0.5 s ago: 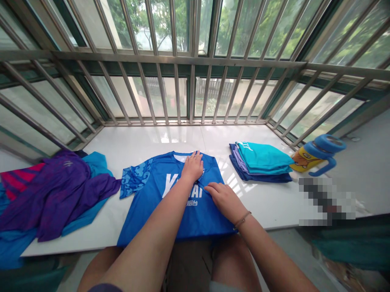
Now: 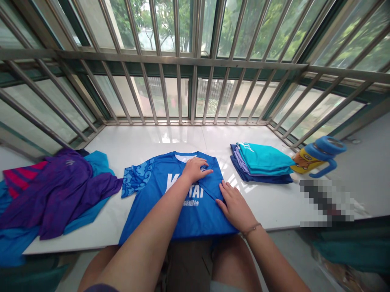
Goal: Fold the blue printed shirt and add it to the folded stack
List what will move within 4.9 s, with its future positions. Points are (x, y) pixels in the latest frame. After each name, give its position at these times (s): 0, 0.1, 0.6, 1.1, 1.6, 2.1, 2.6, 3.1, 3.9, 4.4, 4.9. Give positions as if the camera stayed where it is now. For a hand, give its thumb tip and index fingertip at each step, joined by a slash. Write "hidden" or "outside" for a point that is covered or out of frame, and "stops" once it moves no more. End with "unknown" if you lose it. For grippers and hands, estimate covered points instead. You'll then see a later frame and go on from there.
blue printed marathon shirt: (188, 198) (188, 198) (187, 197) (183, 198) (181, 200) (181, 201) (183, 199) (183, 200) (185, 197) (183, 200) (186, 207)
left hand: (211, 170)/(209, 166) (209, 171)/(208, 167) (206, 168)/(205, 170) (161, 165)/(164, 161) (136, 165)/(132, 174) (154, 178)/(156, 179) (161, 165)/(168, 162) (164, 155)/(161, 154) (174, 149)/(171, 149) (163, 178)/(164, 180) (160, 174)/(160, 169)
right hand: (218, 197)/(217, 185) (218, 199)/(219, 185) (230, 195)/(229, 192) (233, 196)/(230, 193) (234, 196)/(230, 195) (234, 196)/(230, 195) (232, 196)/(230, 194) (225, 169)/(225, 170) (206, 150)/(207, 151) (216, 174)/(215, 175) (219, 172)/(218, 169)

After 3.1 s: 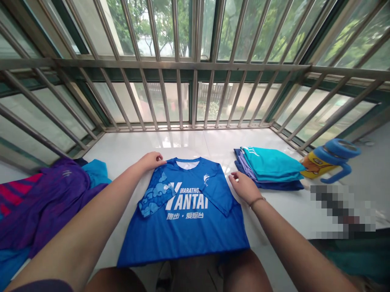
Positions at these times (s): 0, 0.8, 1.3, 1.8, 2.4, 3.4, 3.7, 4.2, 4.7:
blue printed marathon shirt: (186, 209) (189, 207) (187, 212) (190, 218) (189, 207) (193, 211) stops
left hand: (165, 162)/(162, 161) (175, 155)/(172, 155) (165, 188)/(166, 189) (162, 183)/(161, 177) (160, 158)/(157, 159) (154, 229)/(159, 216) (152, 230)/(158, 217) (153, 230)/(158, 217) (141, 223)/(143, 215)
right hand: (230, 176)/(230, 176) (209, 156)/(209, 156) (222, 183)/(220, 183) (223, 180)/(223, 175) (224, 157)/(224, 158) (251, 227)/(254, 238) (252, 224)/(256, 228) (254, 214)/(253, 219) (241, 208)/(247, 212)

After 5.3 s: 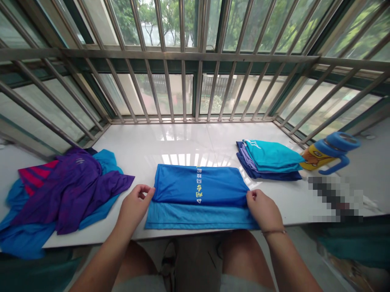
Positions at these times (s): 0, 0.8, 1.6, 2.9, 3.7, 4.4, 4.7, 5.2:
blue printed marathon shirt: (200, 197) (201, 198) (201, 188) (203, 197) (221, 195) (195, 197) (193, 201) (220, 155)
left hand: (155, 188)/(150, 190) (155, 200)/(149, 206) (163, 166)/(163, 167) (160, 181)/(164, 178) (150, 173)/(149, 172) stops
right hand: (250, 191)/(250, 199) (246, 193)/(250, 201) (241, 167)/(238, 167) (249, 186)/(253, 188) (263, 180)/(264, 185) (176, 194)/(176, 193) (190, 191)/(194, 183) (224, 146)/(220, 144)

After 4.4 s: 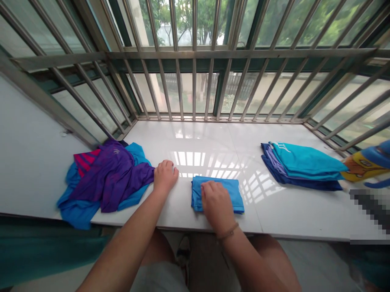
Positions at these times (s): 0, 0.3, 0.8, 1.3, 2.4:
blue printed marathon shirt: (219, 195) (215, 199) (245, 156) (314, 167) (314, 167)
left hand: (174, 168)/(173, 166) (174, 168)/(173, 166) (174, 168)/(173, 167) (174, 168)/(173, 166) (172, 178)/(173, 172)
right hand: (202, 190)/(201, 189) (213, 189)/(216, 181) (253, 147)/(247, 144) (300, 173)/(297, 165) (238, 192)/(244, 181)

